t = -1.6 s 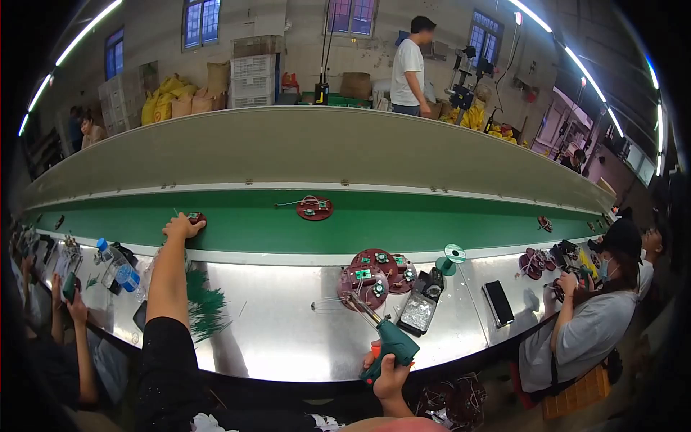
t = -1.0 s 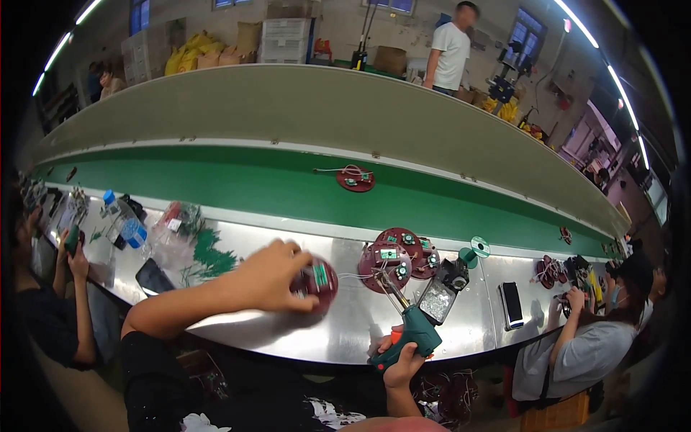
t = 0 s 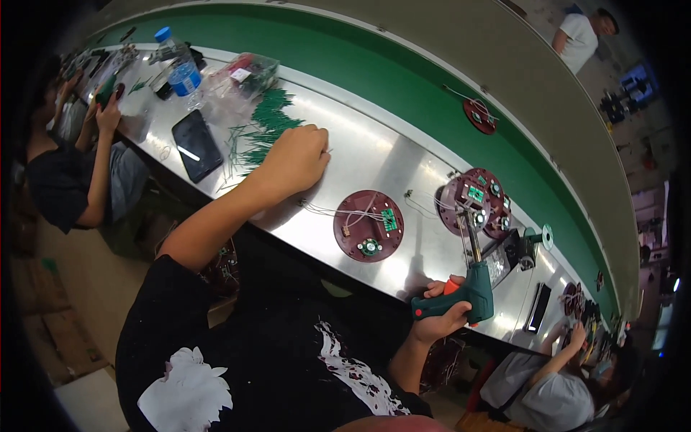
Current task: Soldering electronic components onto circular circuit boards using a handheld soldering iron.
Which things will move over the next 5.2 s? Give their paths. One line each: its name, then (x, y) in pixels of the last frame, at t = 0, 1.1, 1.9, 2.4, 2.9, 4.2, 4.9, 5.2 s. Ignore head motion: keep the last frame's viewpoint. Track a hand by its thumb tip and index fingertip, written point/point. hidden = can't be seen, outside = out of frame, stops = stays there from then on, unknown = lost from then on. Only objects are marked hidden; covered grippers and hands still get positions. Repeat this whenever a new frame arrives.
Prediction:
green soldering gun: (473, 293) (469, 293) (472, 297) (461, 289) (461, 288) (469, 291) (437, 304) (435, 306)
maroon circular board assembly: (368, 226) (370, 231) (376, 238) (367, 238) stops
left hand: (327, 153)/(322, 148) (384, 221)/(385, 217) (391, 212)/(383, 212) (367, 206)/(368, 212) (391, 228)/(388, 223) (379, 231)/(376, 224) (373, 228)/(370, 223) (374, 228)/(372, 224)
right hand: (470, 308)/(459, 279) (464, 308)/(456, 275) (467, 311)/(461, 280) (452, 301)/(443, 277) (455, 301)/(444, 275) (466, 306)/(451, 276) (424, 323)/(420, 293) (420, 321)/(416, 296)

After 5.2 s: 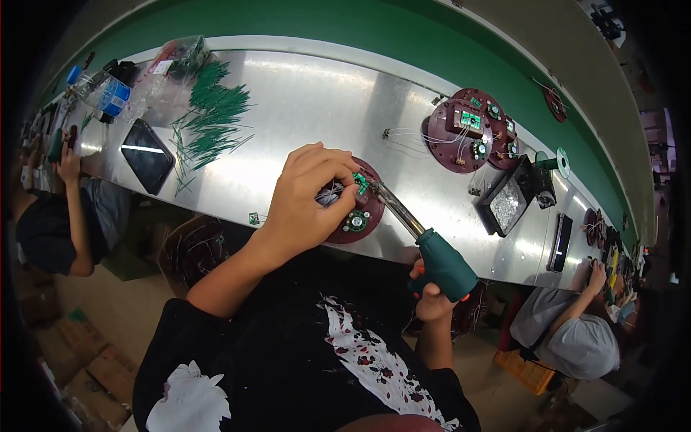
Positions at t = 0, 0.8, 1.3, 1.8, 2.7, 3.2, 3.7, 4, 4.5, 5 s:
green soldering gun: (443, 265) (465, 257) (471, 260) (474, 261) (456, 267) (451, 269) (463, 265) (466, 264) (489, 273) (498, 285)
maroon circular board assembly: (348, 201) (357, 210) (365, 216) (367, 215) (368, 210) (366, 210) (367, 210) (367, 211) (367, 183) (501, 67)
left hand: (352, 187)/(348, 184) (357, 195)/(347, 193) (372, 190)/(367, 186) (375, 192)/(373, 186) (365, 192)/(357, 186) (367, 193)/(358, 189) (367, 192)/(359, 188) (364, 190)/(358, 185) (332, 214)/(359, 123) (434, 168)/(464, 100)
right hand: (426, 289)/(421, 253) (454, 283)/(446, 238) (463, 285)/(447, 241) (466, 287)/(452, 240) (447, 298)/(433, 253) (437, 290)/(425, 269) (451, 296)/(437, 252) (454, 295)/(441, 251) (486, 300)/(458, 251) (496, 313)/(476, 267)

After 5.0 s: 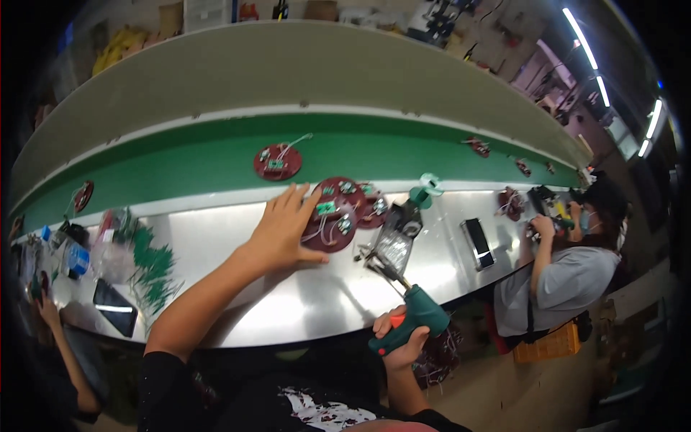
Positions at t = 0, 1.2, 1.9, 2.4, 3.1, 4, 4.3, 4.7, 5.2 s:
green soldering gun: (421, 312) (439, 316) (433, 301) (416, 301) (395, 292) (378, 299) (375, 300) (375, 323) (343, 290)
maroon circular board assembly: (327, 222) (336, 236) (286, 283) (255, 302) (269, 303) (271, 302) (271, 302) (270, 302) (277, 296)
left hand: (321, 255)/(317, 192) (331, 257)/(347, 210) (280, 308)/(278, 298) (272, 319)/(268, 287) (240, 312)/(228, 305) (182, 271)/(180, 269) (190, 265)/(186, 263) (241, 296)/(238, 292) (252, 319)/(248, 315)
right hand: (432, 334)/(395, 310) (446, 335)/(414, 312) (443, 315)/(410, 295) (426, 318)/(389, 294) (410, 307)/(376, 290) (381, 318)/(361, 296) (376, 320)/(359, 297) (373, 346)/(351, 318) (356, 311)/(322, 295)

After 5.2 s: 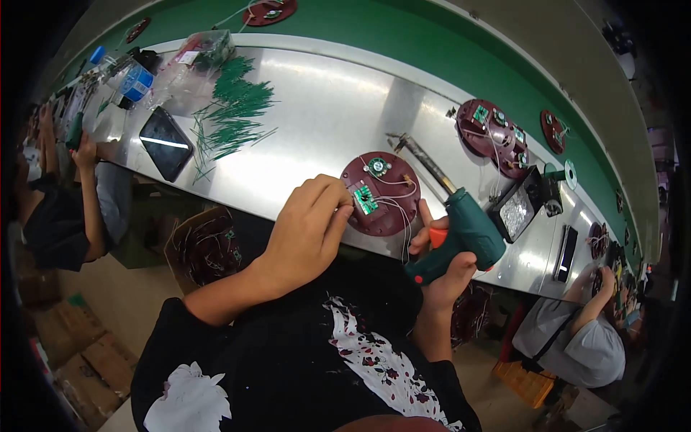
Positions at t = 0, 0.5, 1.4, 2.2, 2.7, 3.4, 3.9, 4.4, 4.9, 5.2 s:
green soldering gun: (469, 230) (491, 256) (458, 261) (469, 261) (449, 263) (454, 262) (474, 264) (483, 262) (490, 258) (491, 257)
maroon circular board assembly: (270, 11) (270, 11) (270, 11) (270, 11) (270, 11) (270, 11) (270, 11) (414, 41) (367, 101) (364, 106)
left hand: (346, 210)/(344, 204) (361, 172)/(363, 165) (372, 172)/(372, 165) (371, 164)/(368, 162) (372, 172)/(371, 166) (371, 170)/(371, 165) (379, 168)/(375, 162) (423, 61)/(404, 20) (369, 136)/(372, 81) (354, 181)/(351, 168)
right hand: (478, 264)/(436, 219) (499, 281)/(453, 243) (450, 288)/(438, 237) (464, 287)/(440, 240) (432, 285)/(432, 239) (441, 290)/(433, 245) (466, 289)/(444, 244) (484, 288)/(457, 246) (495, 287)/(463, 242) (495, 285)/(459, 245)

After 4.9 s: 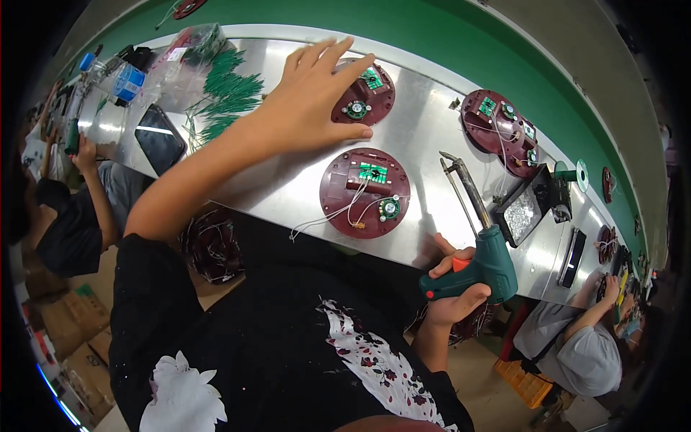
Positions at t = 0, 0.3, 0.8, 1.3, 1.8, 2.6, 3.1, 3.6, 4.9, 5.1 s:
green soldering gun: (490, 265) (491, 263) (493, 266) (474, 272) (465, 272) (483, 270) (496, 273) (498, 271) (518, 275) (516, 267)
maroon circular board assembly: (365, 192) (365, 187) (369, 192) (369, 202) (368, 204) (369, 203) (372, 209) (505, 55) stops
maroon circular board assembly: (360, 93) (356, 98) (356, 98) (356, 98) (356, 98) (356, 98) (356, 98) (353, 104) (435, 139) (435, 139)
maroon circular board assembly: (189, 6) (189, 6) (189, 6) (189, 6) (189, 6) (189, 6) (189, 6) (189, 6) (345, 166) (335, 177)
left hand: (365, 130)/(367, 71) (347, 179)/(343, 165) (393, 174)/(388, 167) (383, 187)/(373, 183) (380, 188)/(371, 185) (382, 192)/(377, 180) (360, 234)/(404, 147) (365, 119)/(368, 49) (363, 201)/(364, 129) (354, 197)/(333, 146)
right hand: (493, 297)/(463, 245) (493, 295)/(459, 248) (495, 299)/(466, 242) (470, 304)/(448, 252) (451, 299)/(441, 256) (478, 301)/(453, 253) (493, 302)/(476, 246) (498, 298)/(478, 252) (516, 295)/(490, 254) (519, 289)/(492, 250)

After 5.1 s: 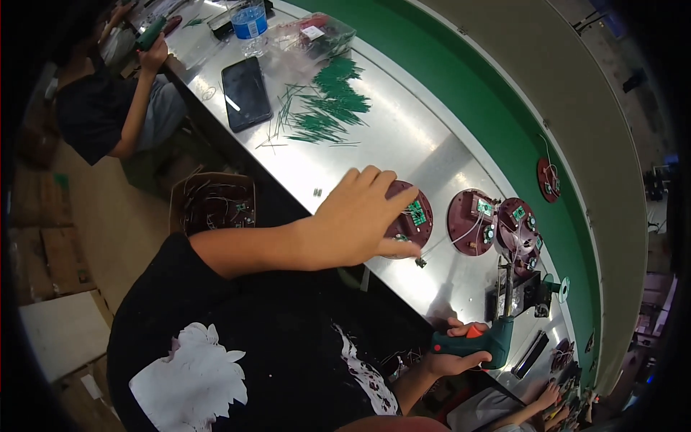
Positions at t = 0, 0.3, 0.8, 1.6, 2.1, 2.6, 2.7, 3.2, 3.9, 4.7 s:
green soldering gun: (493, 341) (494, 343) (494, 343) (491, 344) (477, 341) (447, 317) (445, 316) (443, 318) (447, 317) (457, 318)
short green wire: hidden (356, 145) (360, 145) (367, 145) (404, 203) (424, 218) (423, 218) (423, 217) hidden hidden
left hand: (407, 241)/(411, 194) (358, 149)/(352, 140) (355, 141)/(349, 139) (364, 146)/(361, 137) (402, 198)/(397, 193) (417, 215)/(414, 209) (417, 214)/(415, 208) (414, 215)/(411, 210) (418, 214)/(412, 210) (421, 206)/(403, 199)
right hand: (491, 359)/(479, 323) (492, 361)/(479, 326) (489, 362)/(479, 325) (482, 364)/(482, 325) (466, 360)/(463, 319) (426, 329)/(436, 296) (425, 328)/(436, 295) (420, 331)/(435, 296) (432, 331)/(438, 295) (445, 335)/(442, 298)

